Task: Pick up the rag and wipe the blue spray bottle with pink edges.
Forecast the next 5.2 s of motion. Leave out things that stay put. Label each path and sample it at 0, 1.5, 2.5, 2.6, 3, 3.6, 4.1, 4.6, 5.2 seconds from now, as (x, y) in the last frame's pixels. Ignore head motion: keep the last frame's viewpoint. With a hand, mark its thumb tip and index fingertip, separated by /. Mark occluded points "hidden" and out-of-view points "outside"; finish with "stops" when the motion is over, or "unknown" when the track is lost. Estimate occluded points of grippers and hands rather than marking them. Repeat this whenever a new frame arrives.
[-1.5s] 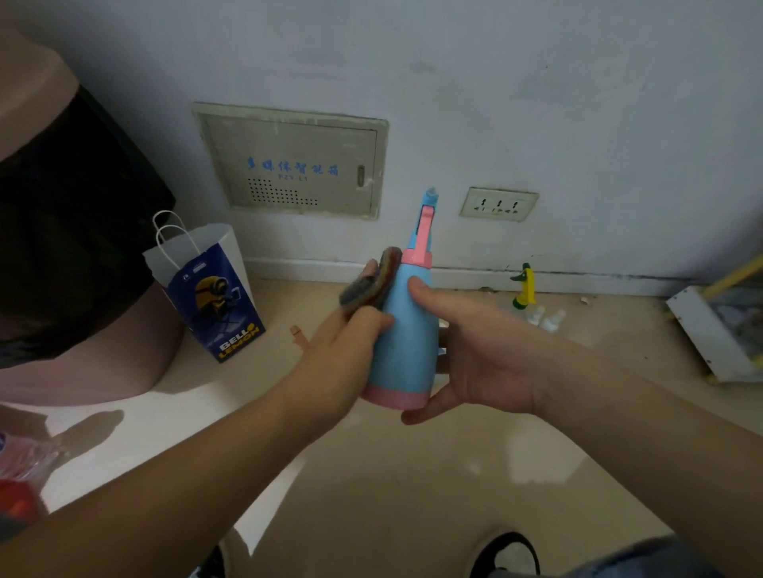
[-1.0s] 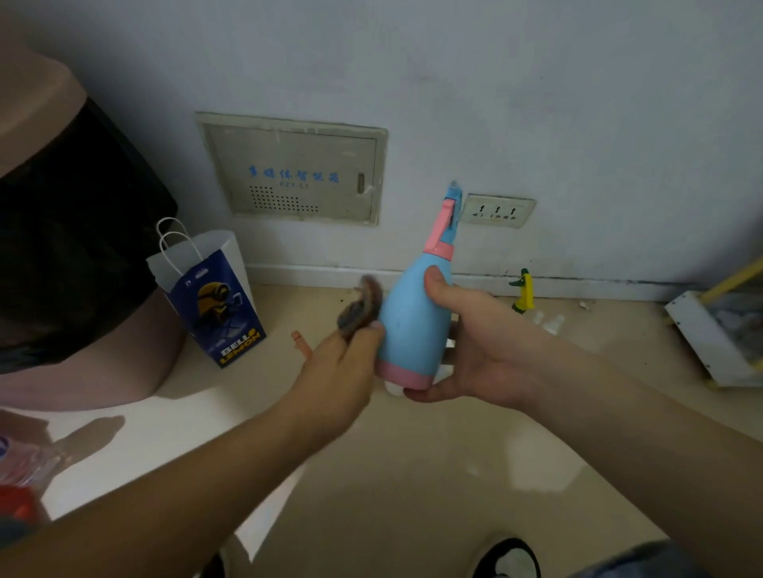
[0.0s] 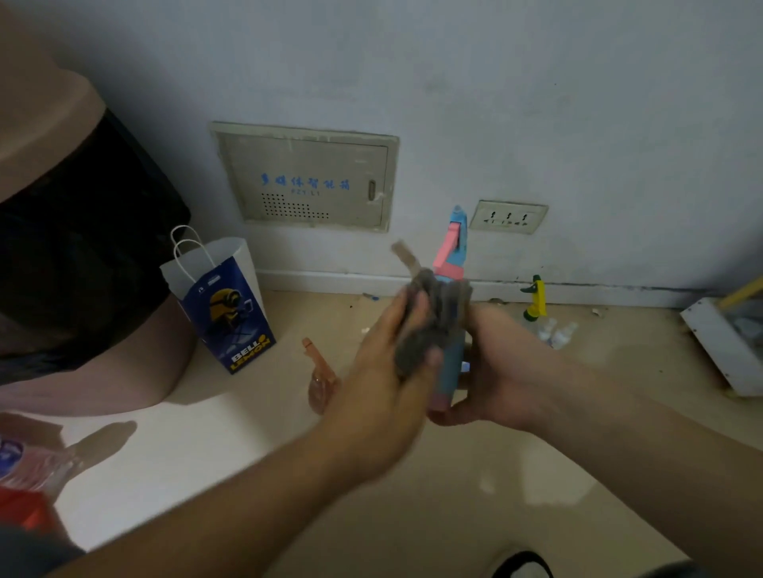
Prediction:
gray-brown striped rag: (429, 319) (459, 335) (353, 293) (353, 292) (379, 320) (362, 321) (340, 321) (313, 276) (366, 272)
blue spray bottle with pink trim: (449, 328) (461, 276) (405, 330) (406, 327) (416, 314) (410, 309) (379, 310) (400, 285) (405, 312)
left hand: (440, 341)/(430, 289) (446, 382)/(457, 305) (400, 300)/(400, 295) (395, 300)/(399, 290) (403, 338)/(414, 330) (376, 303)/(387, 296) (339, 257)/(361, 265) (313, 244)/(333, 259) (391, 286)/(378, 235)
right hand: (425, 305)/(411, 330) (447, 278)/(418, 322) (420, 354)/(399, 310) (414, 368)/(403, 305) (401, 374)/(414, 295) (407, 376)/(416, 279) (437, 287)/(407, 322) (443, 265)/(415, 310) (423, 292)/(398, 329)

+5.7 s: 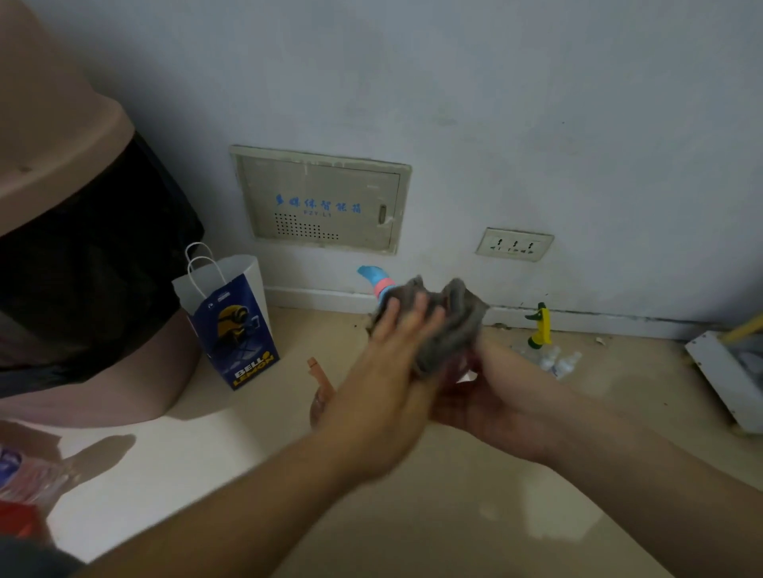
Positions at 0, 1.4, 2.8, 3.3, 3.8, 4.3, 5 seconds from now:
gray-brown striped rag: (438, 322) (380, 328) (410, 318) (403, 298) (375, 351) (329, 315) (394, 362)
blue spray bottle with pink trim: (384, 290) (417, 303) (353, 274) (418, 331) (420, 320) (386, 341) (444, 411)
left hand: (439, 356)/(440, 294) (381, 302)/(405, 309) (444, 367)/(440, 303) (406, 315)/(420, 273) (356, 318)/(367, 322) (360, 274)/(354, 283) (444, 360)/(440, 350)
right hand: (444, 310)/(413, 335) (448, 315)/(439, 324) (422, 344)/(430, 327) (413, 368)/(437, 312) (443, 369)/(462, 314) (411, 416)/(430, 350) (436, 335)/(436, 346)

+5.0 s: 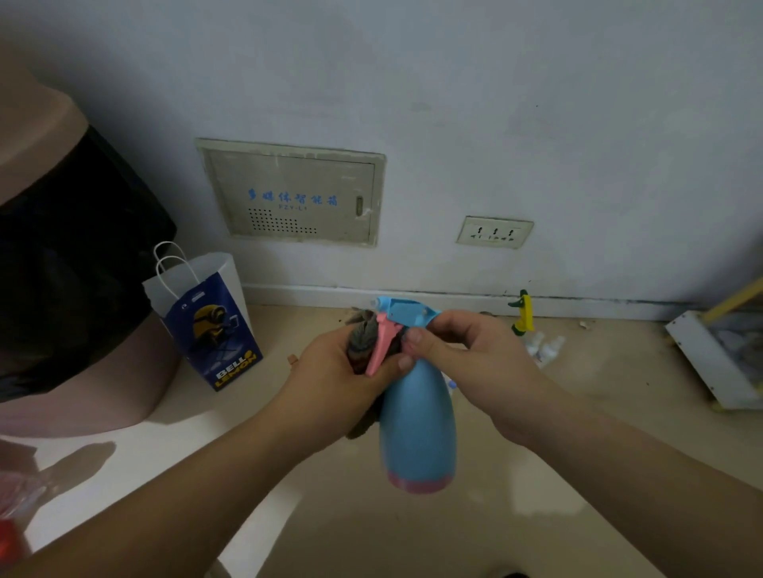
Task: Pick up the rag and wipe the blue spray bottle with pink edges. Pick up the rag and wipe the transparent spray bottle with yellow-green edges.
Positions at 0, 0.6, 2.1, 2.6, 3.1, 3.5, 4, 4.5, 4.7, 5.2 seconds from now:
gray-brown striped rag: (364, 358) (351, 310) (399, 346) (395, 367) (414, 384) (444, 393) (458, 382) (451, 381) (455, 374) (455, 294)
blue spray bottle with pink trim: (416, 405) (441, 353) (470, 430) (505, 391) (503, 378) (470, 387) (454, 385) stops
transparent spray bottle with yellow-green trigger: (521, 324) (521, 324) (521, 324) (521, 324) (521, 324) (521, 324) (521, 324) (529, 292) (574, 295) (612, 315)
left hand: (415, 353)/(410, 343) (348, 309)/(350, 284) (400, 317)/(389, 352) (390, 336)/(382, 361) (443, 396)/(426, 376) (452, 364)/(455, 377) (464, 352)/(462, 365) (456, 352)/(456, 363) (462, 342)/(460, 355) (465, 243)/(477, 241)
right hand: (406, 328)/(409, 339) (413, 336)/(416, 311) (403, 354)/(394, 350) (470, 330)/(483, 334) (508, 335)/(516, 329) (489, 359)/(506, 364) (519, 323)/(536, 328) (535, 319)/(534, 332) (562, 306)/(565, 324) (641, 197)/(633, 235)

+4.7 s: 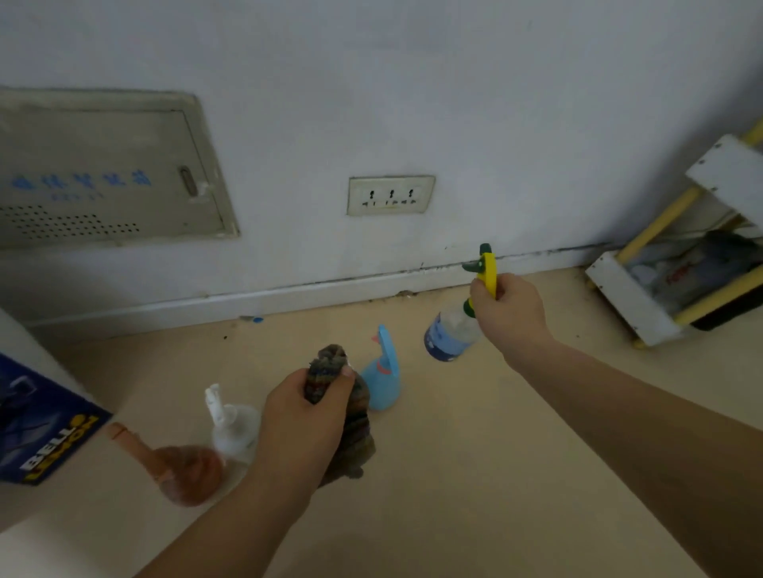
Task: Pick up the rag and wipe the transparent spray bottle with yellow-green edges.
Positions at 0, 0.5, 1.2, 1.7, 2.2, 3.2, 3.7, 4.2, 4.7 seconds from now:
gray-brown striped rag: (346, 411) (49, 422) outside outside outside (67, 352) (15, 500) (6, 413) outside
transparent spray bottle with yellow-green trigger: (457, 324) (446, 391) (142, 460) (193, 401) (203, 416) (217, 452) (192, 411) (223, 390) (233, 407)
right hand: (478, 279)/(485, 303) outside/(585, 133) unknown

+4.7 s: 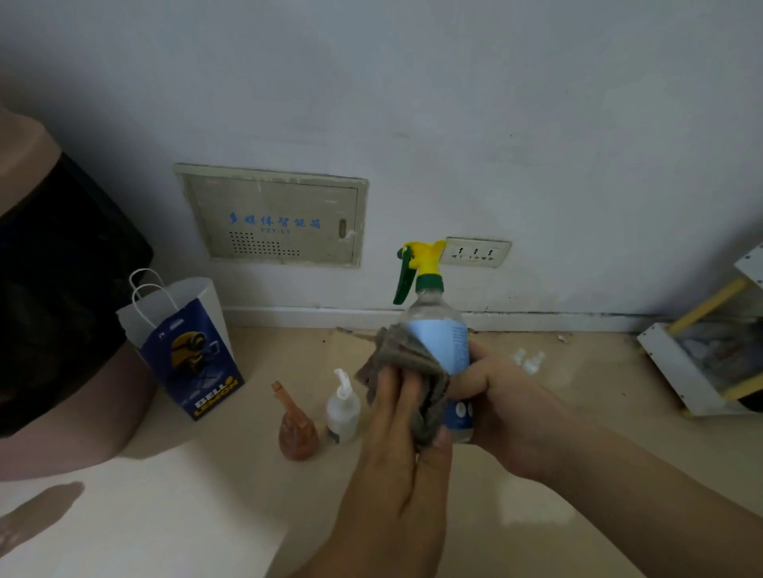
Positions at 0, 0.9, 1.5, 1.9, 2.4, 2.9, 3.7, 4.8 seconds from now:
gray-brown striped rag: (408, 375) (385, 338) (332, 335) (388, 346) (398, 339) (441, 348) (423, 353) (353, 377)
transparent spray bottle with yellow-green trigger: (439, 355) (428, 358) (384, 363) (425, 351) (431, 360) (447, 361) (424, 341) (393, 352)
left hand: (459, 416)/(437, 340) (406, 357)/(399, 316) (396, 328)/(393, 325) (421, 376)/(414, 319) (424, 379)/(407, 314) (444, 387)/(445, 331) (416, 363)/(390, 305) (389, 343)/(387, 325)
right hand: (438, 419)/(410, 346) (398, 405)/(417, 342) (414, 360)/(383, 352) (415, 353)/(389, 357) (406, 372)/(397, 348) (436, 344)/(409, 348) (414, 359)/(400, 336) (422, 339)/(410, 343)

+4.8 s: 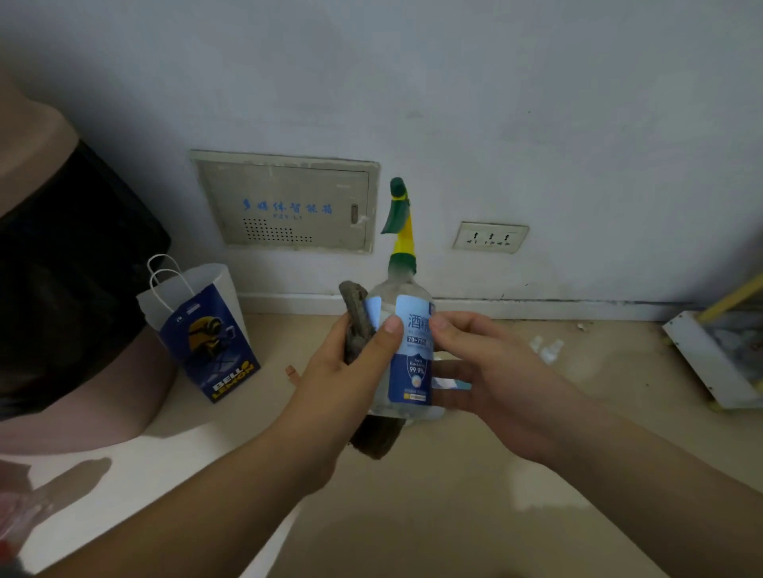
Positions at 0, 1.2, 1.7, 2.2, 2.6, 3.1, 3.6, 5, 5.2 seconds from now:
gray-brown striped rag: (360, 358) (412, 324) (430, 339) (374, 336) (400, 304) (392, 306) (329, 331) (348, 342) (332, 264)
transparent spray bottle with yellow-green trigger: (401, 334) (411, 337) (440, 333) (419, 332) (428, 353) (421, 375) (428, 388) (425, 399) (418, 413)
left hand: (396, 324)/(395, 307) (430, 357)/(423, 296) (450, 366)/(426, 294) (441, 379)/(419, 308) (423, 337)/(438, 277) (399, 314)/(382, 266) (307, 287)/(329, 279) (361, 311)/(361, 298) (356, 283)/(378, 284)
right hand: (430, 321)/(419, 325) (401, 343)/(380, 339) (435, 313)/(401, 329) (449, 318)/(405, 329) (426, 320)/(388, 323) (380, 387)/(401, 351) (418, 439)/(416, 360) (424, 454)/(392, 363) (420, 462)/(381, 377)

